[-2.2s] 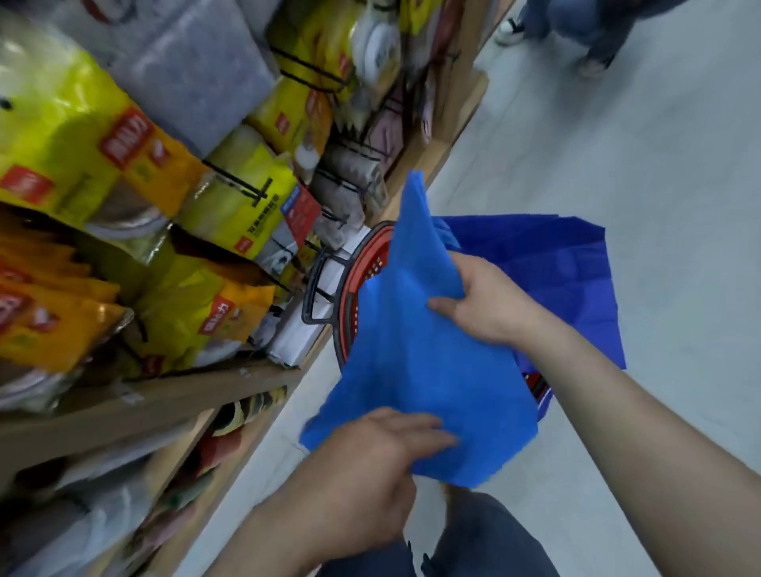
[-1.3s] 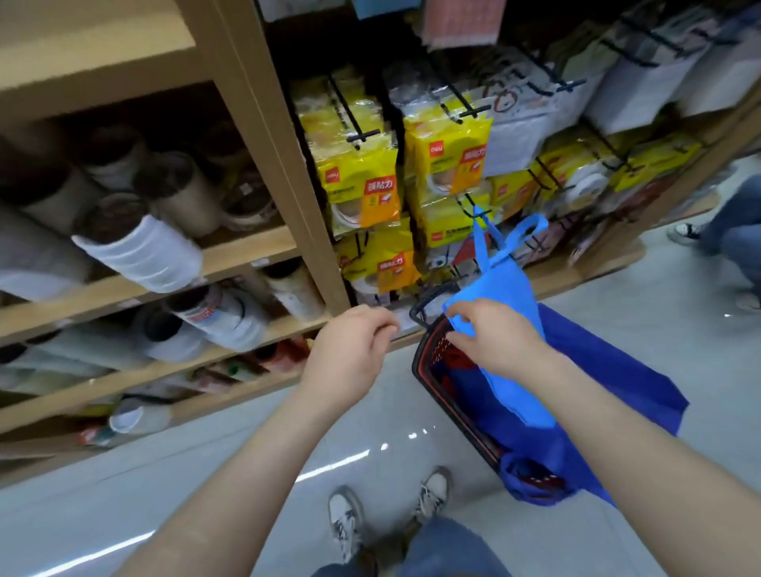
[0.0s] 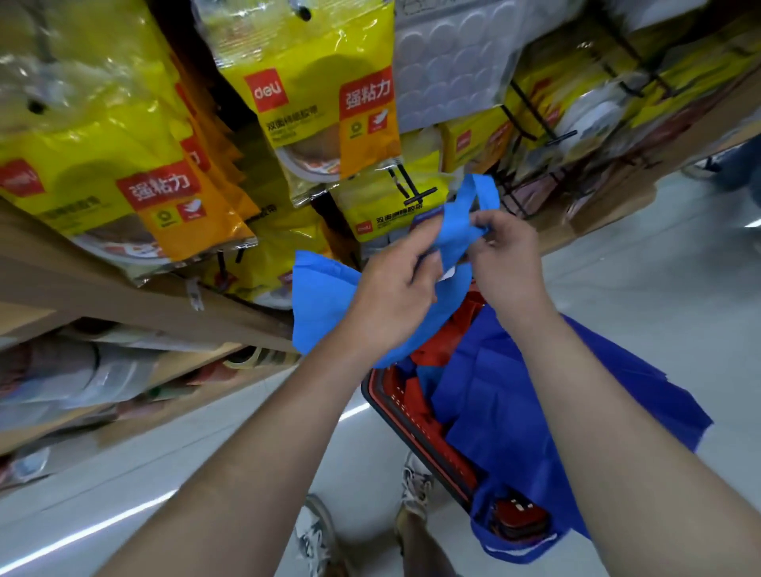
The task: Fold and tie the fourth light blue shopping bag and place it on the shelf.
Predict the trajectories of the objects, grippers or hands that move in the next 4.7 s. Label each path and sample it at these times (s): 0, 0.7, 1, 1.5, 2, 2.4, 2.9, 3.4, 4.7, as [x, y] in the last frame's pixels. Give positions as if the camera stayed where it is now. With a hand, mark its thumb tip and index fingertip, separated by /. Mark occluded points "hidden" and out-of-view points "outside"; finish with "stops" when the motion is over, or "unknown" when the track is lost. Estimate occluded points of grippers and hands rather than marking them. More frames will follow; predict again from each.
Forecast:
light blue shopping bag: [351, 303] [364, 571] outside hidden hidden hidden hidden hidden hidden
left hand: [431, 251]/[453, 219] [355, 486]/[316, 339] outside unknown
right hand: [471, 242]/[455, 226] [365, 450]/[305, 481] unknown

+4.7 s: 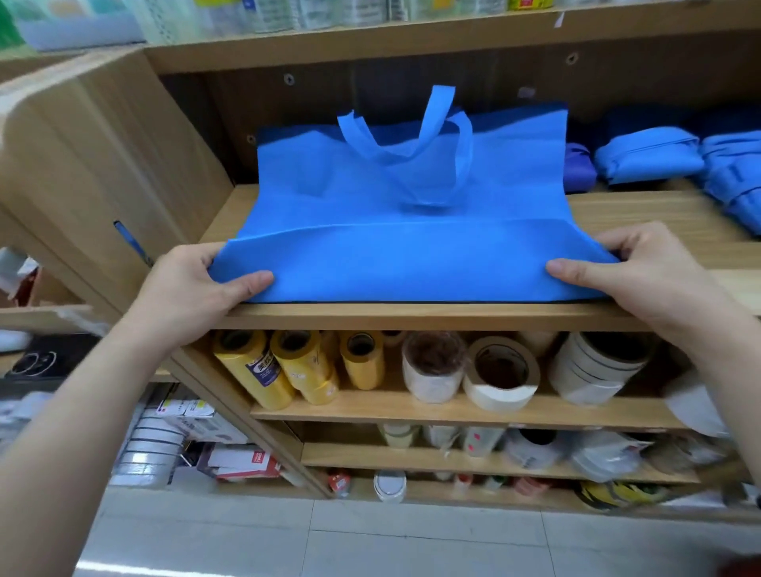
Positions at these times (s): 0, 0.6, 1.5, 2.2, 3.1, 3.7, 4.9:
light blue shopping bag: [410, 220] [412, 227] [451, 257] [425, 267] [417, 252] [407, 264] [418, 312]
left hand: [273, 268]/[263, 259] [302, 293]/[315, 269] [289, 298]/[291, 304] [297, 259]/[256, 243] [264, 277]/[272, 264] [239, 257]/[245, 227] [383, 271]/[380, 257]
right hand: [539, 268]/[544, 270] [532, 286]/[476, 257] [430, 137]/[436, 66] [553, 263]/[559, 260] [577, 301]/[553, 278] [560, 234]/[598, 199] [412, 138]/[377, 69]

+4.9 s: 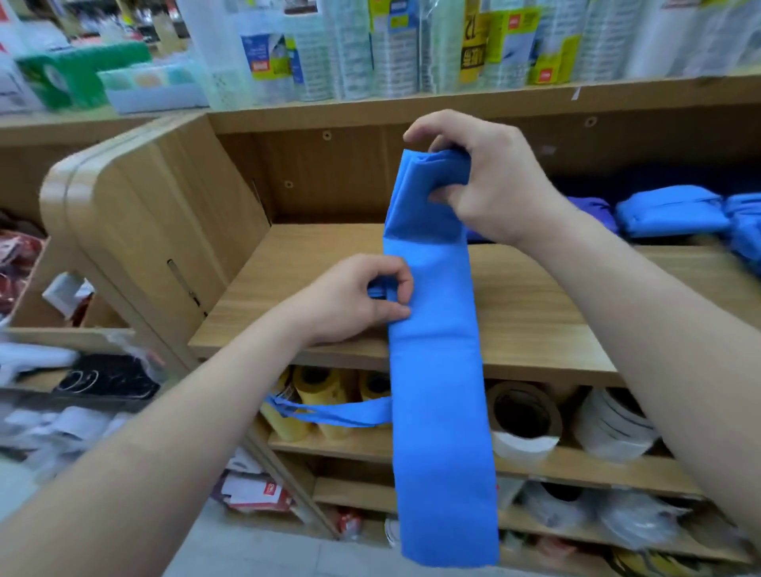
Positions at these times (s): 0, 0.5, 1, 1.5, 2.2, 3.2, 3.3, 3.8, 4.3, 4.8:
light blue shopping bag: [438, 357] [386, 353] [368, 256] [378, 254] [384, 297] [378, 258] [380, 260] [388, 285] [399, 293] [446, 298]
left hand: [405, 315]/[403, 302] [335, 309]/[377, 295] [371, 299]/[355, 287] [366, 299]/[357, 244] [341, 356]/[387, 316] [384, 254]/[375, 247] [387, 256]/[375, 244] [390, 256]/[382, 242] [375, 340]/[377, 242] [320, 356]/[300, 360]
right hand: [437, 196]/[407, 138] [428, 309]/[392, 312] [393, 295]/[408, 312] [400, 284]/[403, 251] [370, 265]/[390, 233] [414, 212]/[405, 210] [420, 218]/[407, 210] [375, 218]/[376, 214] [367, 303]/[398, 272] [410, 305]/[451, 276]

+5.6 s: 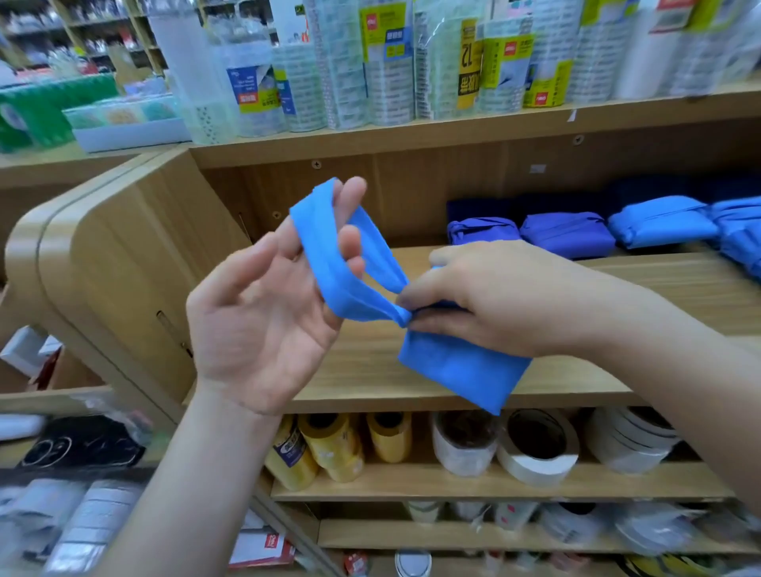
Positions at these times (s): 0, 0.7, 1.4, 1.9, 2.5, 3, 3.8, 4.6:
light blue shopping bag: [461, 355] [566, 377] [496, 300] [529, 377] [485, 337] [456, 315] [451, 291] [504, 297]
left hand: [311, 239]/[363, 199] [349, 250]/[339, 255] [263, 108]/[411, 129] [422, 302]/[441, 232] [457, 364]/[435, 220] [438, 308]/[458, 175] [422, 217]/[446, 202] [449, 289]/[474, 245]
right hand: [405, 318]/[390, 316] [486, 332]/[470, 345] [453, 256]/[422, 231] [462, 305]/[446, 326] [445, 279]/[459, 285] [426, 297]/[458, 268] [463, 304]/[410, 255] [507, 260]/[523, 222]

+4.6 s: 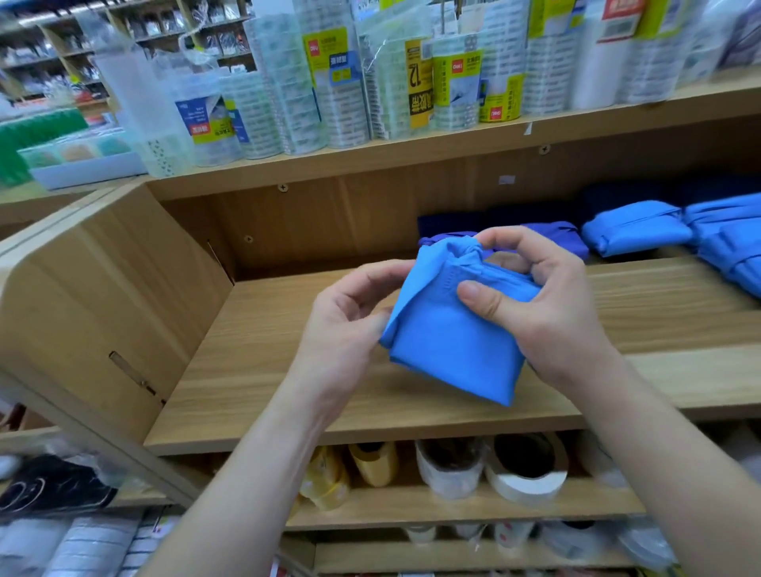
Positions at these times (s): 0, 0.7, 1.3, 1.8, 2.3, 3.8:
light blue shopping bag: [458, 324] [472, 302] [465, 296] [480, 270] [459, 278] [447, 318]
left hand: [407, 314]/[425, 271] [467, 327]/[431, 312] [454, 313]/[425, 309] [463, 315]/[484, 275] [419, 280]/[441, 273] [446, 297]/[450, 270]
right hand: [456, 287]/[470, 247] [485, 251]/[493, 248] [457, 288]/[504, 258] [484, 257]/[533, 256] [463, 267]/[489, 227] [458, 316]/[452, 225]

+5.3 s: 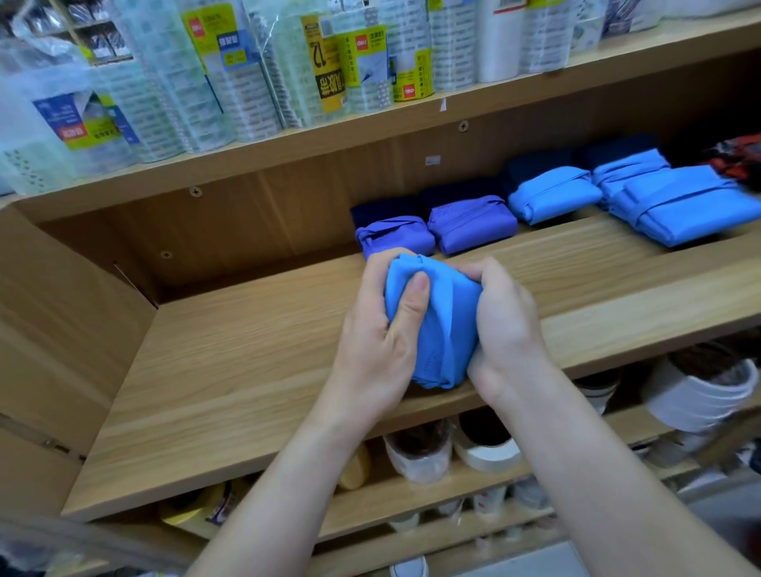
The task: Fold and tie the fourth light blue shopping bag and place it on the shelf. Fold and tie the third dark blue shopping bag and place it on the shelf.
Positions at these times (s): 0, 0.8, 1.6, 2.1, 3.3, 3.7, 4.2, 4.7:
light blue shopping bag: [438, 321] [541, 278] [592, 229] [605, 215] hidden hidden hidden hidden
left hand: [426, 270]/[427, 266] [496, 302]/[510, 248] [574, 206]/[571, 194] [605, 247]/[574, 174] [709, 538]/[755, 567] outside outside outside
right hand: [457, 269]/[438, 280] [606, 244]/[537, 256] [681, 231]/[706, 183] [677, 239]/[710, 199] outside outside outside outside

